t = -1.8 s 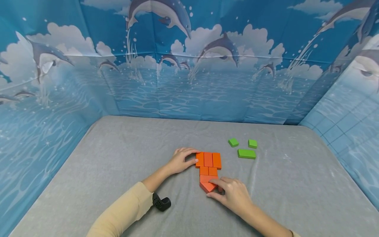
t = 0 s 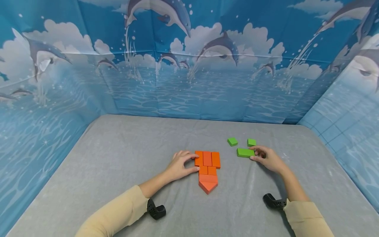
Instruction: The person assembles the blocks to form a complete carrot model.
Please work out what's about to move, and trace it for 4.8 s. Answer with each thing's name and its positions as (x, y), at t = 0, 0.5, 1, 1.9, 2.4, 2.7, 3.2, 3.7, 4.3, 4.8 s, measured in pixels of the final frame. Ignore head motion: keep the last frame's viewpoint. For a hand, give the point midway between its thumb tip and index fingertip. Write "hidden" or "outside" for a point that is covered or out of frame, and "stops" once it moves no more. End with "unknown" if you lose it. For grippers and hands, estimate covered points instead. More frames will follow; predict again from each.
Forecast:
long green rectangular block: (246, 153) (227, 143) (209, 144) (208, 147) stops
small green square block: (233, 142) (233, 142) (233, 142) (233, 142) (233, 142) (233, 142) (233, 142) (233, 142) (233, 141) (225, 141)
right hand: (256, 153) (236, 144) (219, 144) (217, 146) (217, 147) (217, 147) (220, 143) (242, 136) (240, 140) (232, 141)

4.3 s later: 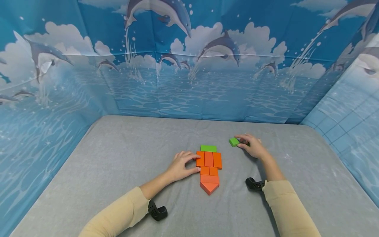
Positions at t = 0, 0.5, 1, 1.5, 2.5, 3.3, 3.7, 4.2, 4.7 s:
small green square block: (235, 142) (226, 141) (220, 143) stops
small green square block: (254, 143) (254, 143) (254, 143) (254, 143) (254, 143) (254, 143) (254, 143) (228, 133) (207, 135)
right hand: (242, 141) (234, 142) (228, 144) (226, 145) (231, 142) (260, 142) (260, 141) (236, 133) (213, 135)

